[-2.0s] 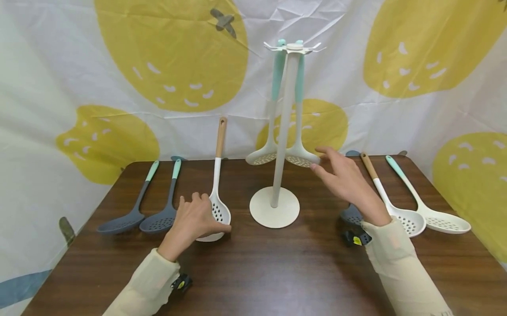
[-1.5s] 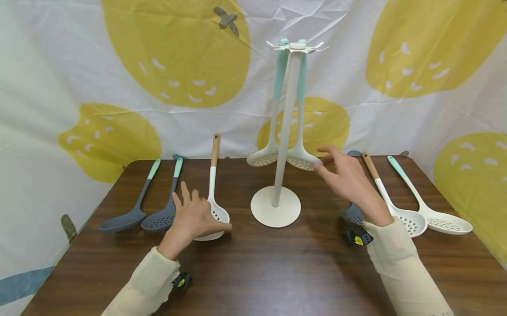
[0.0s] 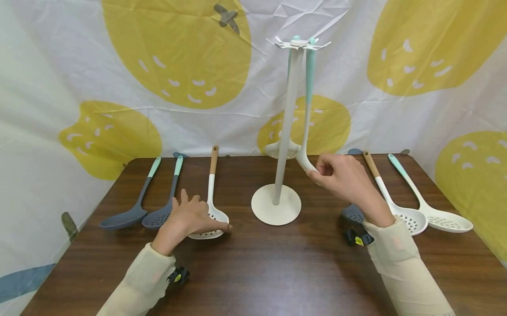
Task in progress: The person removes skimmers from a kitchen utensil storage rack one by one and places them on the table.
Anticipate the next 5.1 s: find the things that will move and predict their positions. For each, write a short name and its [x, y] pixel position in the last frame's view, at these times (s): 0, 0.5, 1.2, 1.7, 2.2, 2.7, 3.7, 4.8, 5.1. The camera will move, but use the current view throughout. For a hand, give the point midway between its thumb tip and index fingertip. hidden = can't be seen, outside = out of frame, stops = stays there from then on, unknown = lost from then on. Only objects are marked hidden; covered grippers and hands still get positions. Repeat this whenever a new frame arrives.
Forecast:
white skimmer with mint handle: [307, 126] [308, 125] [314, 125] [320, 128] [321, 129] [321, 128] [337, 151] [321, 185] [322, 185]
right hand: [307, 174] [310, 173] [309, 173] [310, 161] [309, 152] [309, 152] [320, 161] [313, 191] [312, 192]

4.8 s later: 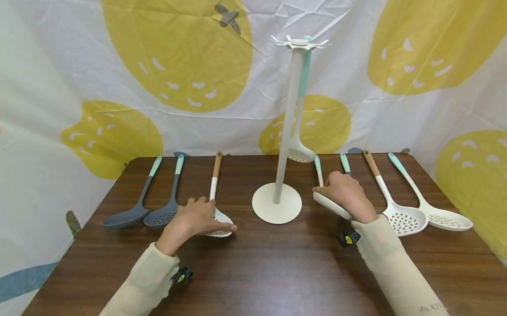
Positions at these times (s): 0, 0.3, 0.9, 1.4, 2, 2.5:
left hand: [223, 212] [224, 211] [224, 210] [224, 211] [224, 211] [225, 198]

